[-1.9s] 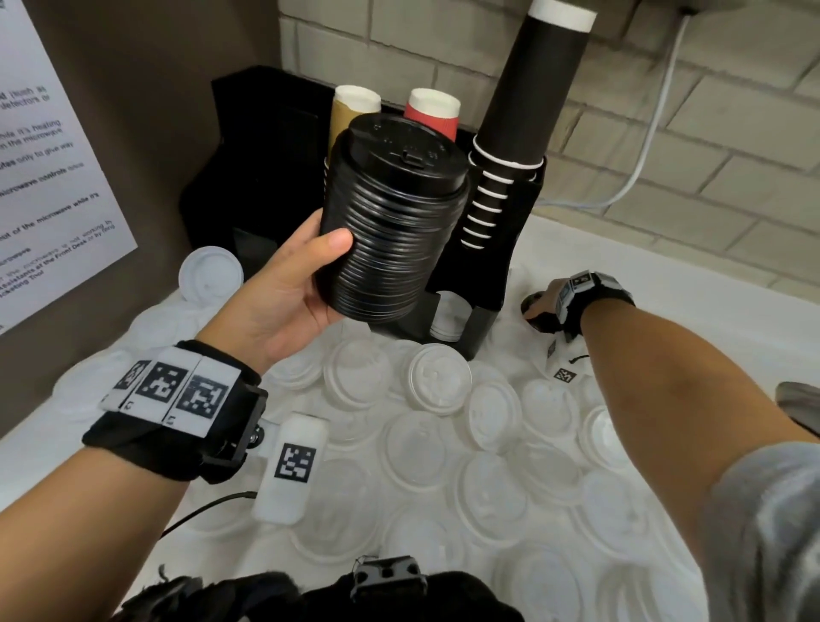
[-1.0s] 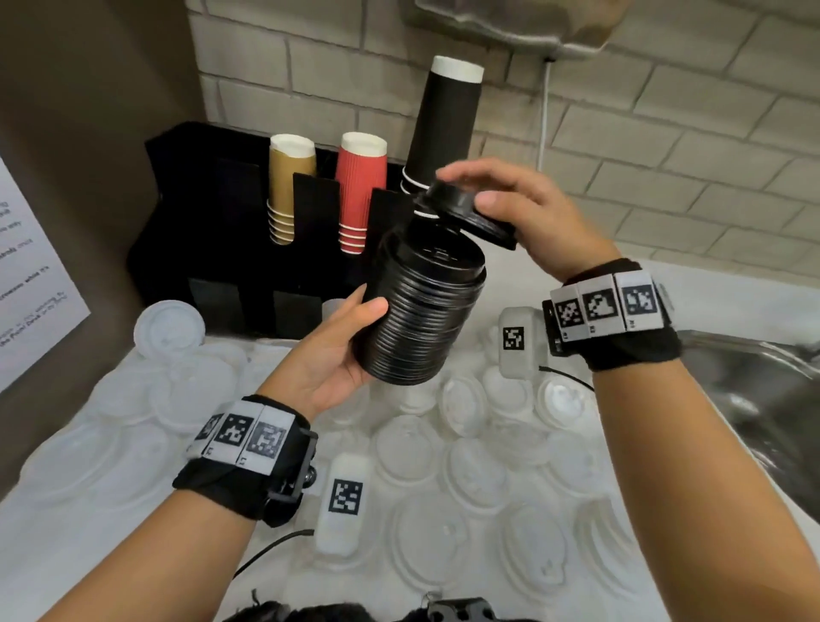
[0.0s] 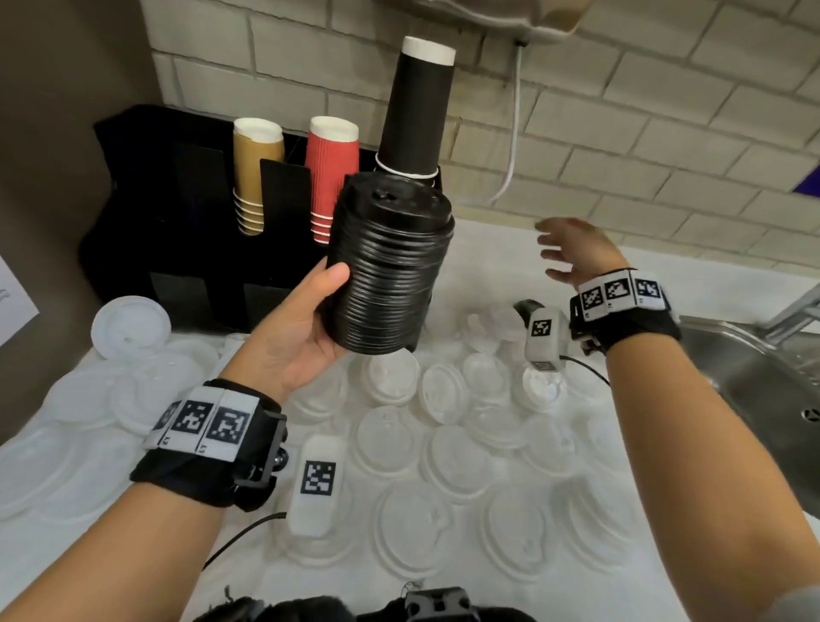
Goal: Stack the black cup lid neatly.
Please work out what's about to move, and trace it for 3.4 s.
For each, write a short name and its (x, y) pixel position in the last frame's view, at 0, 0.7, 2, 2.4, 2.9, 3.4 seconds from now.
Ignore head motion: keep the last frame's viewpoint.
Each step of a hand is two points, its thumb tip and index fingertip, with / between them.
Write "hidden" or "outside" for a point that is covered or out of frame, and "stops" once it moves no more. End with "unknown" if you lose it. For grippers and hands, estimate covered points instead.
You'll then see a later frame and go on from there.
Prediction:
stack of black cup lids: (387, 265) (372, 254) (381, 292) (383, 321) (380, 324) (369, 315)
black cup lid: (397, 200) (381, 193) (398, 232) hidden hidden hidden
black cup lid: (527, 312) (515, 318) (501, 227) (419, 258) (398, 265) (377, 251)
left hand: (352, 268)/(378, 251) (344, 252)/(358, 243) (344, 296)/(366, 278) (354, 327)/(370, 301) (343, 326)/(364, 299) (330, 321)/(350, 294)
right hand: (536, 222)/(528, 226) (501, 313)/(531, 324) (534, 196)/(496, 202) (437, 246)/(414, 231) (399, 270)/(385, 235) (379, 273)/(359, 221)

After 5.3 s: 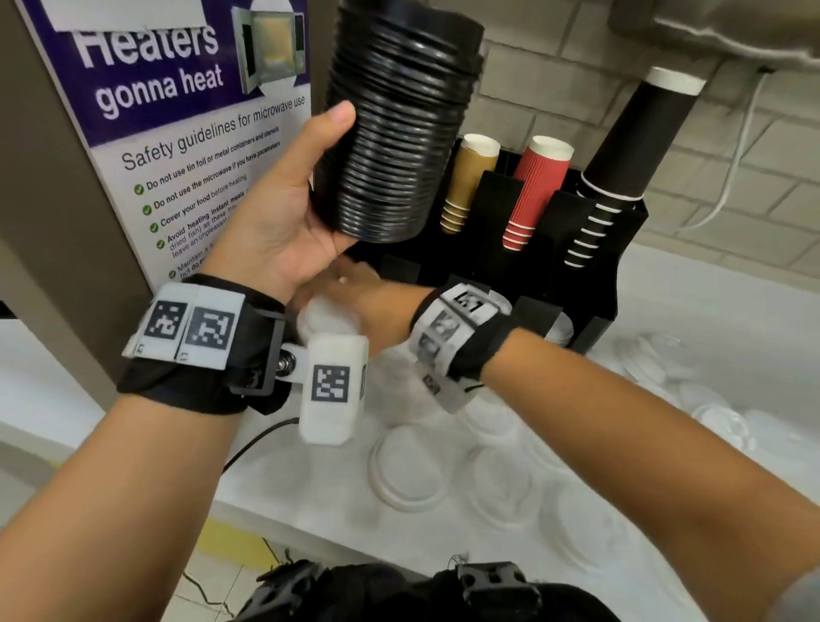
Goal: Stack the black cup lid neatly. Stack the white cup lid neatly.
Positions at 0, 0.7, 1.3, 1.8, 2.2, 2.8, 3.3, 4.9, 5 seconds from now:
stack of black cup lids: (395, 122) (405, 213) (445, 241) (347, 356) (327, 381) (322, 385) (315, 386) (297, 359) (297, 359)
black cup lid: (416, 18) (416, 128) (454, 172) (342, 299) (320, 333) (328, 341) (318, 343) (296, 341) (296, 341)
left hand: (350, 119)/(397, 124) (365, 214)/(400, 204) (446, 263)/(398, 177) (351, 367)/(360, 266) (311, 400)/(329, 312) (320, 387)/(342, 309) (310, 390)/(331, 316) (455, 292)/(468, 280) (448, 292)/(462, 276)
right hand: (345, 357)/(303, 298) (455, 198)/(399, 232) (461, 245)/(412, 241) (356, 372)/(338, 328) (358, 401)/(311, 347) (349, 404)/(338, 367) (333, 396)/(328, 370) (500, 280)/(505, 268) (508, 260)/(514, 248)

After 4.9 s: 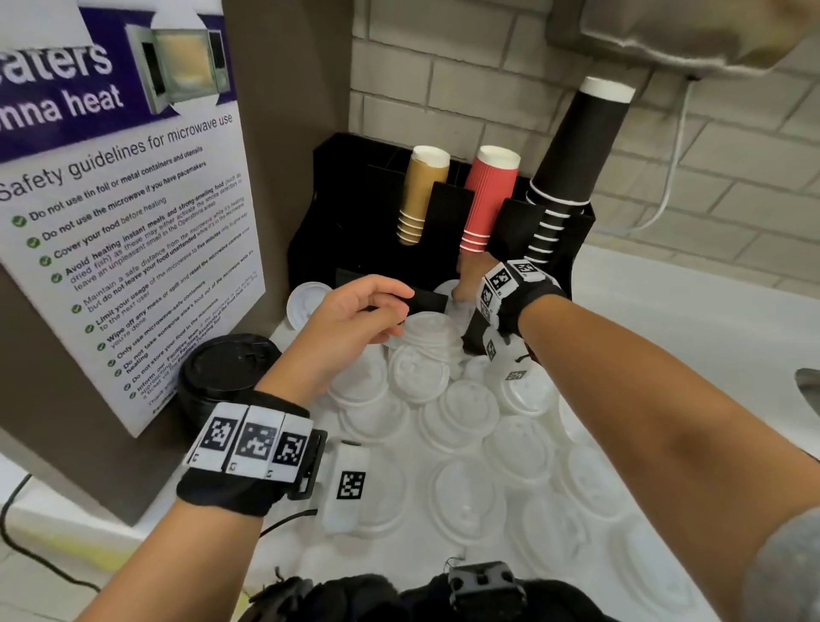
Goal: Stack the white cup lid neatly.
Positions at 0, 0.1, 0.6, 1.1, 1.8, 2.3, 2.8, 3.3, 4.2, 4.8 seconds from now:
stack of white cup lids: (451, 298) (453, 287) (388, 313) (395, 343) (321, 291) (362, 325) (388, 331) (337, 289) (351, 295) (363, 298)
white cup lid: hidden hidden hidden hidden (371, 497) (419, 324) (408, 333) hidden hidden hidden
white cup lid: (377, 490) (377, 490) (377, 490) (377, 490) (377, 490) (377, 490) (377, 490) (377, 490) (378, 481) (411, 334)
left hand: (404, 307)/(415, 294) (397, 307)/(409, 290) (407, 293)/(396, 253) (403, 308)/(411, 288) (349, 274)/(346, 237) (389, 301)/(391, 263) (390, 288)/(407, 266) (359, 269)/(350, 232) (374, 277)/(363, 235) (394, 284)/(379, 239)
right hand: (460, 290)/(465, 277) (465, 270)/(472, 257) (411, 316)/(393, 293) (400, 373)/(407, 296) (391, 529)/(340, 468) (418, 350)/(417, 285) (400, 368)/(407, 284) (375, 504)/(348, 436) (372, 506)/(322, 441) (416, 329)/(426, 326)

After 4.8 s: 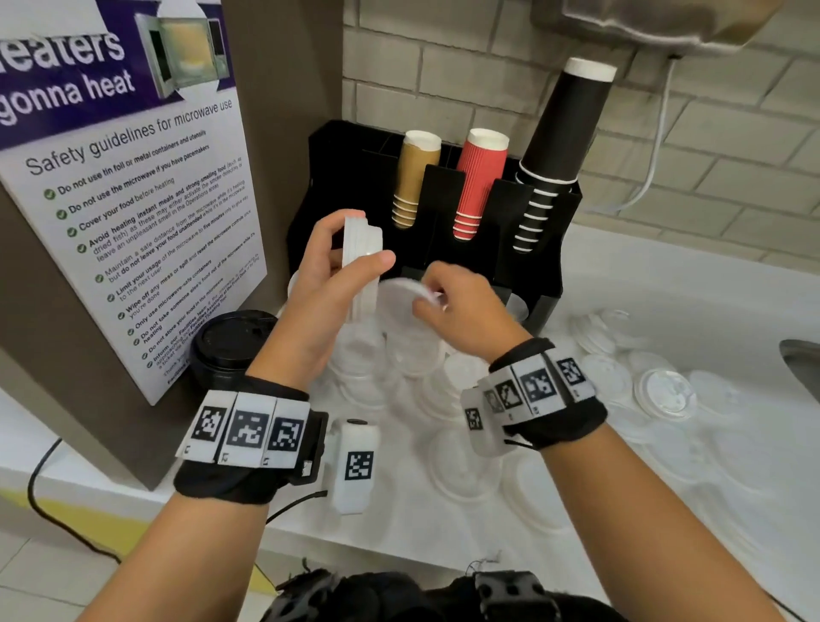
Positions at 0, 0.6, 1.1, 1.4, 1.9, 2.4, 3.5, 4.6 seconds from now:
stack of white cup lids: (360, 268) (416, 310) (422, 302) (388, 279) (369, 280) (393, 313) (398, 308) (407, 304)
white cup lid: (407, 309) (441, 313) (438, 305) hidden hidden hidden hidden hidden
white cup lid: (463, 464) (463, 464) (463, 464) (463, 464) (453, 469) (441, 311) hidden hidden
white cup lid: (536, 490) (536, 490) (536, 490) (536, 490) (536, 490) (536, 490) (536, 490) (447, 307)
left hand: (388, 251)/(373, 214) (442, 286)/(436, 252) (447, 288)/(434, 252) (422, 267)/(396, 225) (394, 262)/(379, 228) (408, 285)/(417, 262) (420, 293)/(414, 259) (426, 286)/(414, 251)
right hand: (411, 302)/(421, 299) (420, 337)/(439, 268) (411, 335)/(434, 265) (419, 374)/(415, 298) (475, 491)/(418, 436) (441, 325)/(446, 262) (509, 470)/(475, 417) (432, 333)/(454, 270)

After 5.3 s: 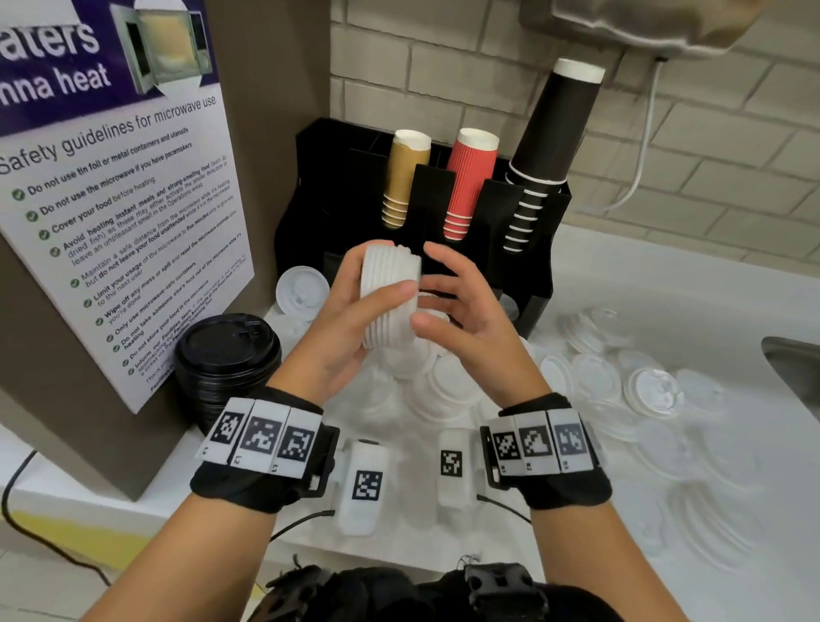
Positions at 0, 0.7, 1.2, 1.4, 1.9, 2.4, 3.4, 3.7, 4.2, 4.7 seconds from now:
stack of white cup lids: (388, 296) (304, 240) (318, 253) (352, 275) (365, 275) (309, 247) (339, 265) (370, 275) (388, 290) (308, 240)
white cup lid: hidden (341, 342) (391, 276) (399, 269) (390, 275) hidden hidden hidden hidden hidden
white cup lid: (364, 386) (364, 386) (364, 386) (364, 386) (364, 386) (360, 376) (413, 293) (403, 292) (417, 290) hidden
left hand: (410, 283)/(398, 243) (320, 221)/(301, 187) (340, 228)/(321, 199) (371, 244)/(363, 221) (378, 246)/(368, 225) (325, 224)/(308, 196) (356, 256)/(336, 215) (391, 268)/(366, 224) (408, 283)/(384, 236) (336, 233)/(299, 189)
right hand: (413, 310)/(426, 247) (341, 364)/(330, 308) (388, 298)/(398, 225) (404, 291)/(401, 218) (384, 307)/(387, 228) (361, 376)/(347, 344) (412, 298)/(418, 261) (410, 293)/(410, 256) (413, 302)/(412, 245) (392, 229)/(386, 208)

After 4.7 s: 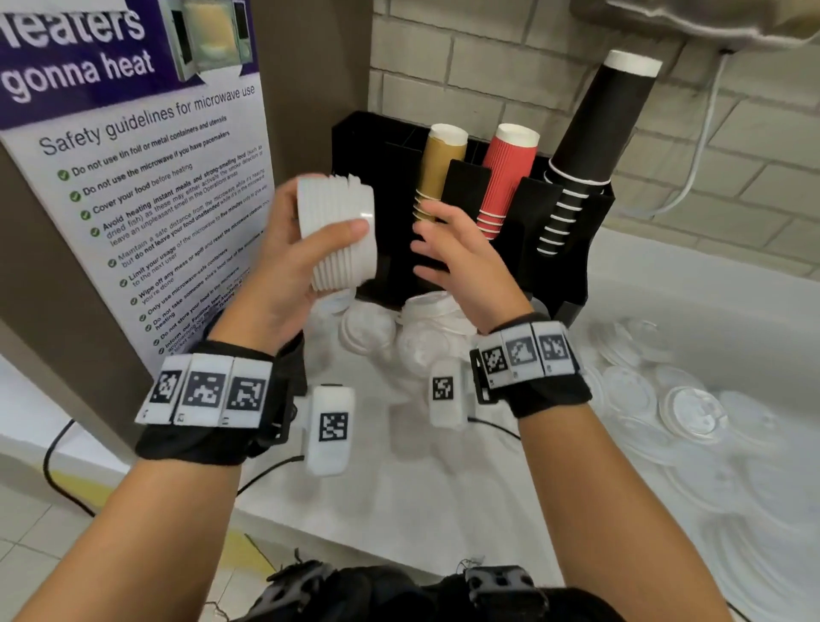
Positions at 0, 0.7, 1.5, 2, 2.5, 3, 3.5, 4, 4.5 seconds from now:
stack of white cup lids: (336, 232) (301, 207) (320, 217) (386, 262) (404, 277) (324, 208) (305, 201) (327, 213) (336, 224)
white cup lid: (324, 283) (328, 287) (379, 288) (435, 270) (434, 278) hidden hidden hidden hidden
white cup lid: (368, 328) (368, 328) (368, 328) (368, 328) (364, 315) (362, 309) (340, 309) (374, 310) (374, 310)
small white cup lid: (424, 346) (424, 346) (424, 346) (424, 346) (424, 346) (424, 346) (424, 346) (424, 346) (431, 368)
left hand: (364, 226)/(331, 181) (323, 197)/(290, 153) (342, 207)/(319, 169) (407, 254)/(383, 211) (420, 275)/(401, 223) (343, 198)/(308, 158) (323, 194)/(287, 147) (348, 202)/(317, 164) (355, 214)/(324, 173)
right hand: (421, 225)/(418, 203) (300, 362)/(307, 333) (366, 259)/(366, 248) (444, 258)/(434, 238) (434, 281)/(430, 234) (352, 333)/(341, 281) (352, 342)/(320, 285) (432, 296)/(429, 293) (417, 387)/(421, 356)

